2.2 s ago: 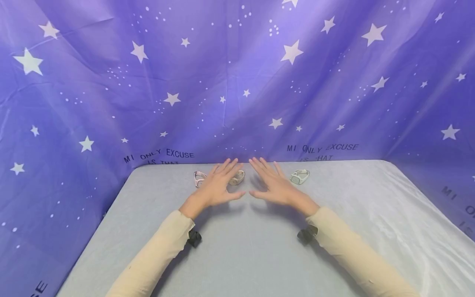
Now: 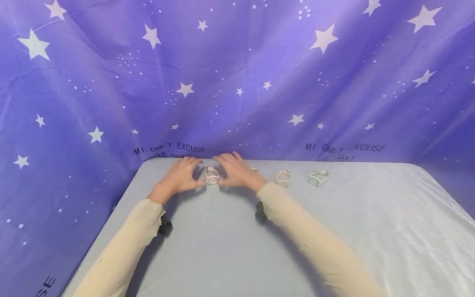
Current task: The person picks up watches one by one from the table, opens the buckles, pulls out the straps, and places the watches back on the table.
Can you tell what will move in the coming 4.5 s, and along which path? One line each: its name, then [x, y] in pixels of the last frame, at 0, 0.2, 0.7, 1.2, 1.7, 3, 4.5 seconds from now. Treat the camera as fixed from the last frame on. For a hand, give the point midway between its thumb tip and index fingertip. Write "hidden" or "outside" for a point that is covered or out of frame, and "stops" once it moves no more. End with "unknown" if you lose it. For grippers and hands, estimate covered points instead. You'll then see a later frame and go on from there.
pink watch: [212, 177] [212, 177] [212, 177] [212, 178] [211, 178] [215, 163] [260, 170]
left hand: [207, 172] [207, 173] [209, 175] [208, 176] [207, 178] [212, 165] [256, 171]
right hand: [219, 170] [219, 171] [219, 174] [218, 175] [217, 178] [222, 162] [270, 171]

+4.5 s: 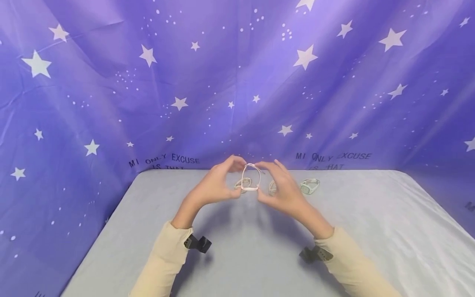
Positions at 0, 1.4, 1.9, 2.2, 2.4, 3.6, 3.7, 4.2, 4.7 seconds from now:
pink watch: [250, 177] [251, 189] [253, 185] [252, 180] [252, 175] [252, 178] stops
left hand: [247, 179] [250, 186] [252, 185] [251, 179] [250, 178] [250, 171] stops

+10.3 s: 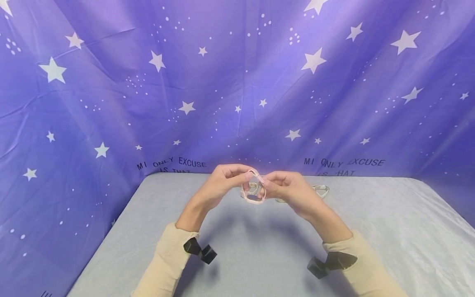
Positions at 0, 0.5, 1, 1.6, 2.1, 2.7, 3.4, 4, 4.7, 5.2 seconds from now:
left hand: [257, 177] [257, 178] [258, 179] [258, 179] [260, 178] [263, 181] [262, 182] stops

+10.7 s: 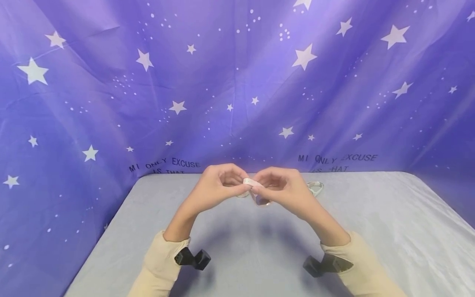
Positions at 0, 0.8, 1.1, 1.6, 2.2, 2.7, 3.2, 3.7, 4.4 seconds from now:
left hand: [252, 186] [251, 178] [250, 176] [254, 175] [250, 173] [254, 174] [259, 179] [262, 182] [257, 176]

